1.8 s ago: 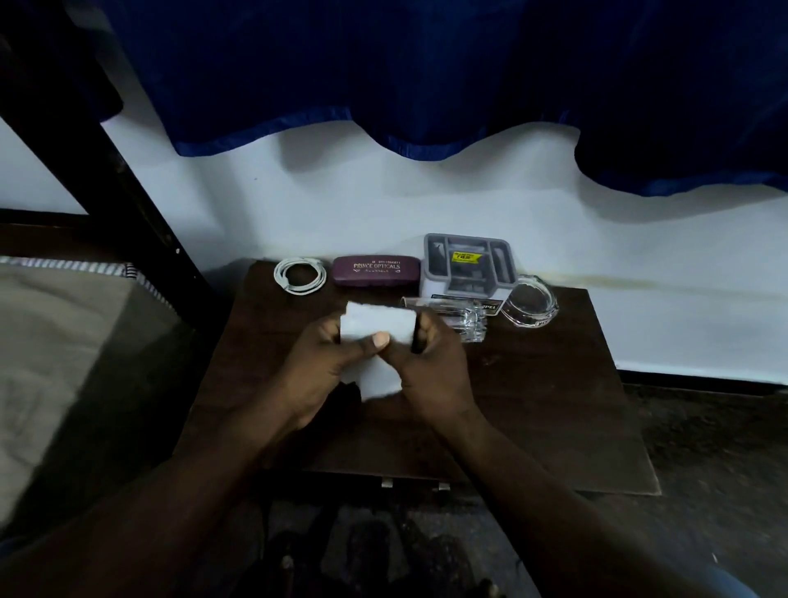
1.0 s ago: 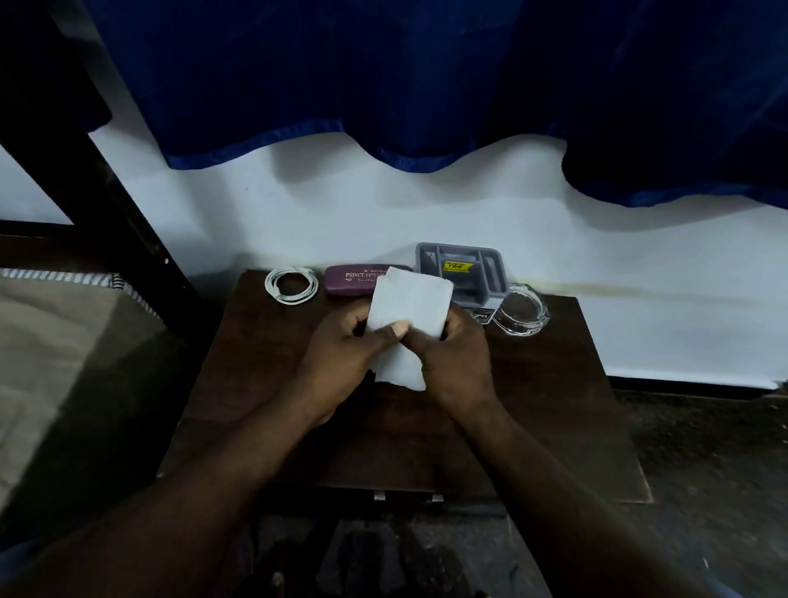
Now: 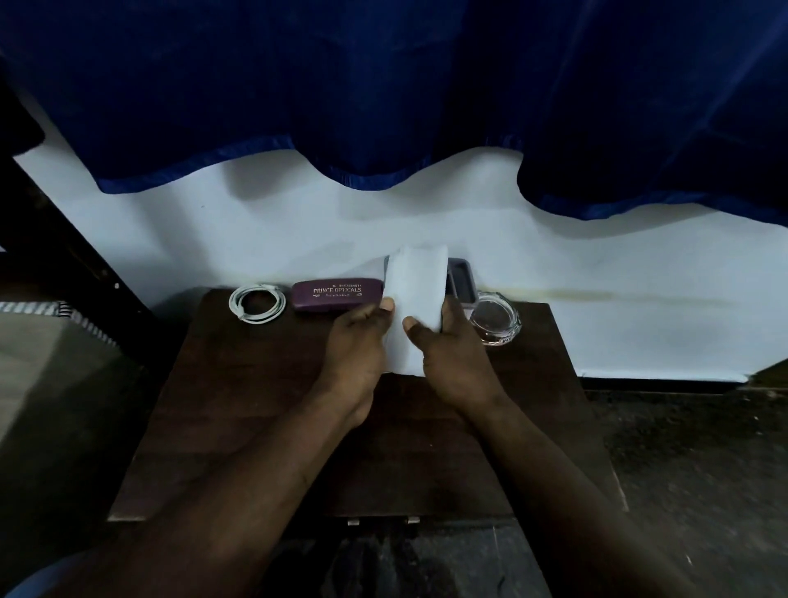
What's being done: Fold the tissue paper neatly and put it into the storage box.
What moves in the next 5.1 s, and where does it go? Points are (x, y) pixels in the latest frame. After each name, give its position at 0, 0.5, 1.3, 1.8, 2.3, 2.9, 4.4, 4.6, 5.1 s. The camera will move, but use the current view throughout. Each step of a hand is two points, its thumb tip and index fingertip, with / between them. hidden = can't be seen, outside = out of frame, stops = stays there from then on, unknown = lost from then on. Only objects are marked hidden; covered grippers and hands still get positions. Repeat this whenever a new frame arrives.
white tissue paper: (414, 306) (420, 305) (426, 223) (436, 225) (439, 231) (445, 236) (433, 242) stops
left hand: (391, 300)/(413, 302) (402, 316)/(406, 309) (421, 241)/(397, 252) (422, 245)/(405, 235) (417, 256)/(401, 243) (409, 258)/(403, 242) (416, 247)/(405, 245) (420, 245)/(407, 238) (411, 239)/(396, 230)
right hand: (408, 318)/(416, 299) (414, 317)/(428, 298) (435, 251)/(444, 250) (440, 256)/(456, 255) (440, 255)/(457, 262) (446, 254)/(454, 264) (447, 257)/(462, 271) (448, 258)/(462, 271) (460, 256)/(468, 254)

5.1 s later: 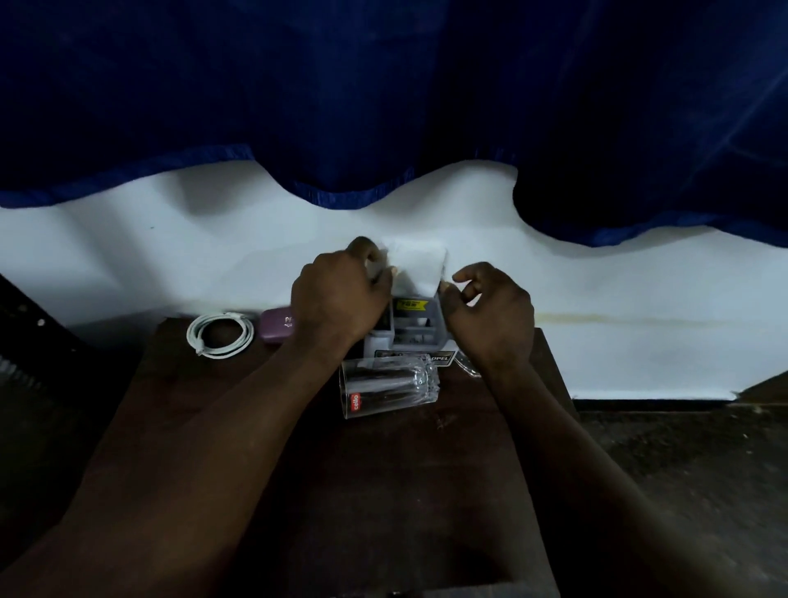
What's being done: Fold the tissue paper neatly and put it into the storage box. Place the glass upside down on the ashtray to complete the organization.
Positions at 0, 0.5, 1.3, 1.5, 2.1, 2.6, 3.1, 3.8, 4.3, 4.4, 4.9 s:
round glass ashtray: (468, 364) (468, 364) (468, 364) (468, 364) (468, 364) (487, 358) (477, 384) (509, 348) (498, 352) (497, 353) (487, 347)
left hand: (394, 264)/(377, 253) (382, 343)/(374, 334) (374, 399)/(366, 402) (379, 388)/(372, 394) (401, 412)/(407, 391) (420, 421)/(384, 333) (421, 421)/(390, 358) (422, 422)/(394, 358) (419, 418)/(396, 354) stops
right hand: (449, 282)/(457, 280) (428, 384)/(432, 386) (404, 406)/(425, 372) (401, 403)/(415, 368) (418, 426)/(412, 410) (456, 414)/(475, 355) (452, 408)/(480, 351) (540, 328)/(505, 329) (494, 340)/(502, 351) (487, 352)/(505, 352) (475, 372)/(507, 335)

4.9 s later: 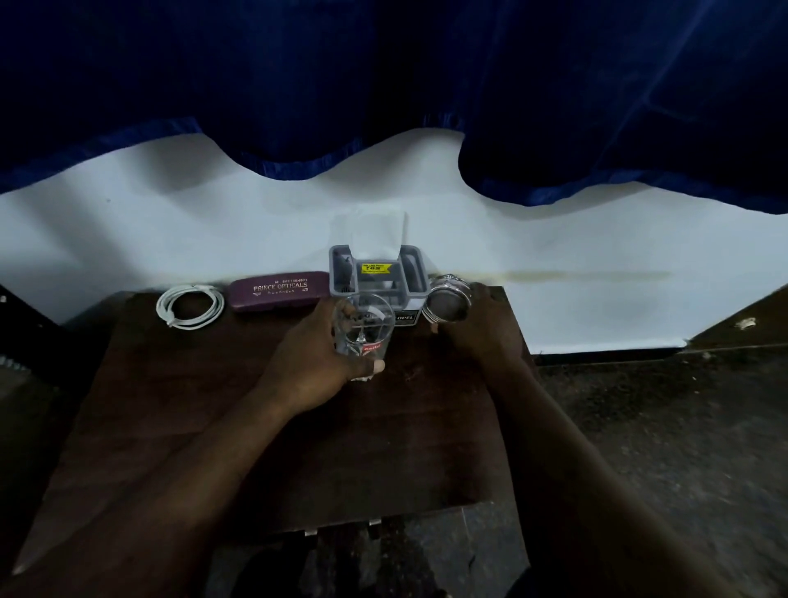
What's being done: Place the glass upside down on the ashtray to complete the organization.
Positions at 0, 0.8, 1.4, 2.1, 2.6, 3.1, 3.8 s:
clear drinking glass: (363, 334) (365, 335) (451, 282) (465, 276) (457, 273) (467, 272) (457, 273)
left hand: (386, 367)/(360, 309) (388, 362)/(363, 314) (461, 314)/(442, 278) (439, 348)/(434, 337) (430, 340)/(427, 333) (445, 359)/(439, 328) (463, 367)/(457, 317)
right hand: (438, 328)/(468, 293) (452, 313)/(476, 286) (487, 288)/(456, 289) (453, 274)/(488, 251) (443, 272)/(487, 239) (460, 264)/(496, 242) (439, 278)/(477, 248)

